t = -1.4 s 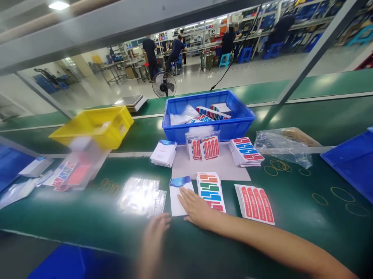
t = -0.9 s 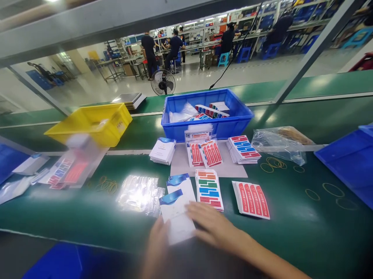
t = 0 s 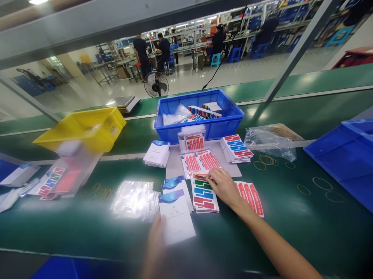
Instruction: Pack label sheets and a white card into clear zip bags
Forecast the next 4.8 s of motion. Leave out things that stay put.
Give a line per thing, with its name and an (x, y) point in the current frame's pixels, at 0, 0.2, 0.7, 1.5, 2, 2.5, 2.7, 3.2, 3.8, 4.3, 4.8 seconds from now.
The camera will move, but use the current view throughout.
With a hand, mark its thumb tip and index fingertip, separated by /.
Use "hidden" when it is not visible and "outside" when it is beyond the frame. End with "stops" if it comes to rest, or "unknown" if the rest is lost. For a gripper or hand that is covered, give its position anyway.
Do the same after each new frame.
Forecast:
white card with blue top: (177, 217) (180, 214) (228, 231) (224, 225) (227, 219) (218, 235) (208, 236) (208, 240) (207, 217) hidden hidden
multicolored label sheet: (203, 191) (214, 227) (207, 232) (205, 228) (198, 220) hidden hidden hidden (187, 235) hidden hidden
red label sheet: (249, 198) (249, 198) (249, 198) (248, 194) (214, 230) hidden hidden hidden (207, 236) (208, 243) (212, 241)
clear zip bag: (135, 200) (135, 200) (135, 200) (135, 200) (135, 200) (135, 200) (135, 200) (135, 200) (138, 202) (192, 208) (203, 208)
left hand: (163, 216)/(163, 210) (168, 214)/(169, 207) (205, 230)/(205, 220) (198, 221)/(198, 214) (210, 229)/(208, 214) (208, 246)/(210, 241) (179, 221)/(176, 218) (149, 215)/(148, 219) (141, 211)/(143, 216) (203, 232)/(200, 237) (206, 232)/(207, 235)
right hand: (208, 178)/(210, 179) (215, 196)/(217, 200) (246, 187)/(244, 179) (253, 180)/(252, 183) (222, 213)/(222, 208) (213, 237)/(208, 228) (215, 237)/(213, 240) (217, 239)/(213, 243) (215, 232)/(212, 215) (207, 232)/(202, 229) (209, 230)/(209, 238)

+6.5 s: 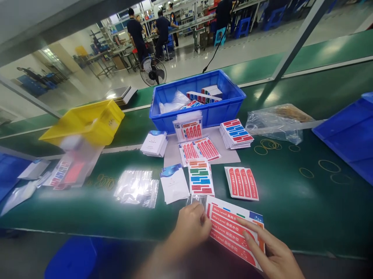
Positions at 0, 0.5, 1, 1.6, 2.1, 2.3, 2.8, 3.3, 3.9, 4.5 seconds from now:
white card with blue top: (240, 210) (249, 227) (241, 219) (238, 211) hidden hidden hidden hidden hidden hidden
multicolored label sheet: (230, 208) (242, 227) (235, 220) (230, 211) hidden hidden hidden hidden hidden hidden
red label sheet: (234, 233) (247, 252) (240, 243) (236, 233) hidden hidden hidden hidden hidden hidden
clear zip bag: (197, 205) (196, 219) (196, 217) (202, 212) (213, 214) (215, 221) (224, 224) (226, 228) (213, 198) (200, 149)
left hand: (203, 218)/(201, 221) (217, 228)/(216, 230) (217, 224)/(217, 226) (214, 222)/(212, 225) (209, 214)/(209, 224) (211, 217)/(211, 231) (214, 226)/(216, 218) (216, 230)/(217, 231) (206, 185)/(206, 187) (185, 146)/(182, 146)
right hand: (243, 235)/(237, 220) (258, 248)/(248, 240) (252, 245)/(242, 230) (244, 230)/(236, 222) (251, 243)/(250, 211) (218, 256)/(225, 218) (241, 231)/(239, 230) (238, 230)/(235, 230) (214, 191)/(210, 186) (206, 147)/(211, 142)

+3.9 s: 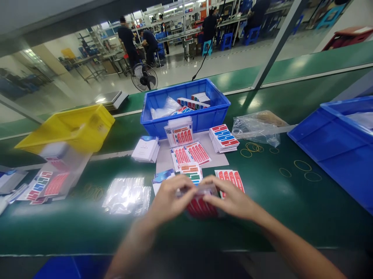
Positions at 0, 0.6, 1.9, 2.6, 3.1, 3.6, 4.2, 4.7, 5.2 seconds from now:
clear zip bag: (203, 201) (191, 153) (181, 137) stops
white card with blue top: (163, 181) (163, 181) (163, 181) (164, 189) (161, 218) (162, 211) (204, 222) (204, 220) (204, 216)
multicolored label sheet: (192, 174) (192, 174) (192, 174) (192, 174) (192, 174) (190, 192) (186, 225) stops
left hand: (196, 189)/(196, 191) (177, 151)/(174, 151) (180, 146)/(167, 137) (134, 222)/(137, 212) (152, 219)/(152, 207) (150, 215)/(152, 207) (182, 220)/(183, 211) (181, 219)/(182, 211) (181, 216)/(180, 205)
right hand: (204, 195)/(200, 190) (197, 151)/(202, 146) (187, 136)/(196, 129) (167, 212)/(158, 205) (192, 179)/(190, 173) (195, 177)/(197, 177) (211, 188)/(211, 176) (225, 173)/(224, 173) (226, 172)/(223, 171)

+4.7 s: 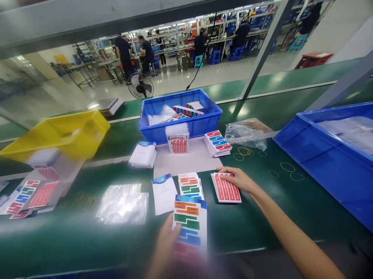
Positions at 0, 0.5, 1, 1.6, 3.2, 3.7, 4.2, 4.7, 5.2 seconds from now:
white card with blue top: (203, 221) (203, 217) (199, 214) (196, 219) hidden hidden hidden hidden hidden
red label sheet: (227, 188) (226, 188) (223, 186) (187, 228) hidden hidden hidden (195, 230) (194, 228)
clear zip bag: (122, 204) (122, 204) (122, 204) (122, 204) (122, 204) (123, 206) (121, 207) (177, 203) (187, 200)
left hand: (182, 222)/(181, 214) (181, 219)/(179, 209) (178, 216)/(178, 208) (183, 233)/(194, 221) (138, 218)/(135, 227) (127, 219)/(126, 221) (128, 219)/(128, 226) (186, 224)/(184, 229) (186, 222)/(189, 222)
right hand: (220, 175)/(219, 176) (221, 175)/(218, 174) (227, 174)/(225, 175) (199, 220)/(198, 199) unknown

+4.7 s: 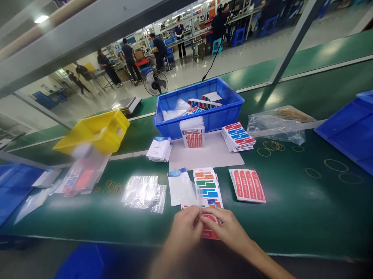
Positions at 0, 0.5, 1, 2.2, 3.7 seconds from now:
white card with blue top: hidden hidden hidden (250, 227) (227, 226)
red label sheet: (209, 225) (209, 224) (210, 226) (251, 229) (227, 253)
clear zip bag: (192, 197) (202, 195) (203, 201) (144, 201) (181, 228)
left hand: (200, 218)/(198, 223) (200, 216)/(203, 217) (196, 215)/(197, 222) (149, 210)/(148, 215) (202, 237)/(203, 239)
right hand: (204, 216)/(198, 211) (205, 214)/(203, 218) (204, 215)/(203, 222) (254, 229)/(268, 204) (229, 246)/(225, 243)

